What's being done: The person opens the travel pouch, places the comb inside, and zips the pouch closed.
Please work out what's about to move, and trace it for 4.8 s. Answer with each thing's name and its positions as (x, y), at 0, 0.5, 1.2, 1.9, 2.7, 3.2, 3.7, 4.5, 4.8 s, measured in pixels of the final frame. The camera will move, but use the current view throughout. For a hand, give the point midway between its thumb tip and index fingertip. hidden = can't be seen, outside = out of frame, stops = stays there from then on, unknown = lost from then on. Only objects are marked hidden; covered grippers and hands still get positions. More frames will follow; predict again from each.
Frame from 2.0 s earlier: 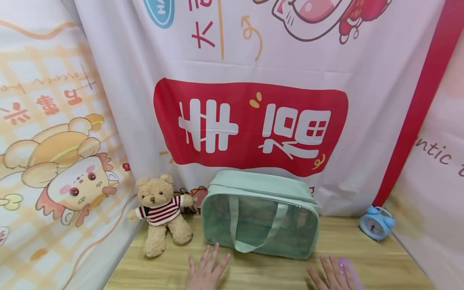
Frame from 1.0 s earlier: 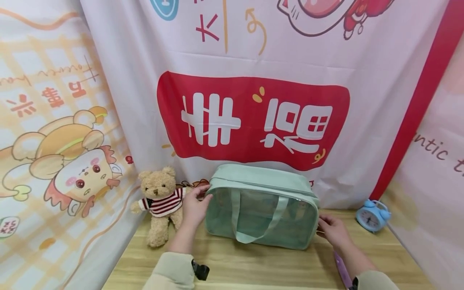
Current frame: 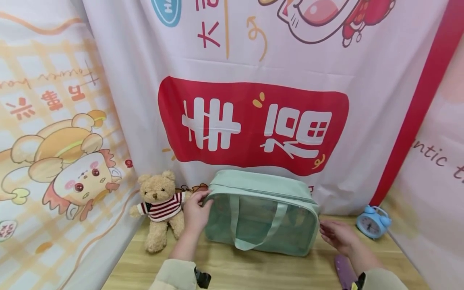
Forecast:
right hand: (315, 222) (317, 216) (315, 197) (304, 183) (291, 174) (281, 173) (270, 172) (244, 173) (234, 177)

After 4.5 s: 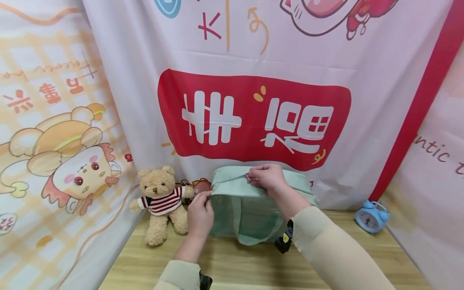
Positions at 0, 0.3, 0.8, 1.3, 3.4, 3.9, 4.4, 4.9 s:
purple comb: (343, 272) (343, 272) (343, 272) (343, 272) (343, 272) (343, 272) (351, 223) (289, 181)
left hand: (208, 195) (209, 195) (211, 197) (212, 198) (237, 189) stops
right hand: (245, 169) (235, 172) (220, 176) (230, 181) unknown

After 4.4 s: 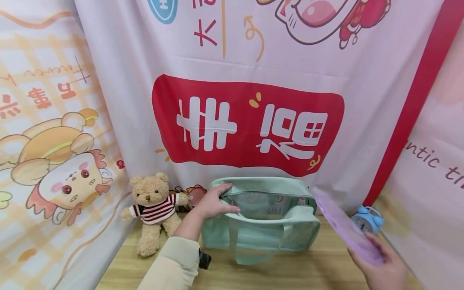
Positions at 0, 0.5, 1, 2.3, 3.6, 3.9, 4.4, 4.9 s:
purple comb: (348, 228) (286, 186) (259, 235) hidden hidden hidden hidden hidden
left hand: (232, 195) (233, 196) (231, 196) (216, 206) (212, 211) (210, 210) (213, 189) (216, 194)
right hand: (343, 233) (295, 195) (282, 202) (229, 191) (214, 193) (219, 186) (220, 182) (219, 186)

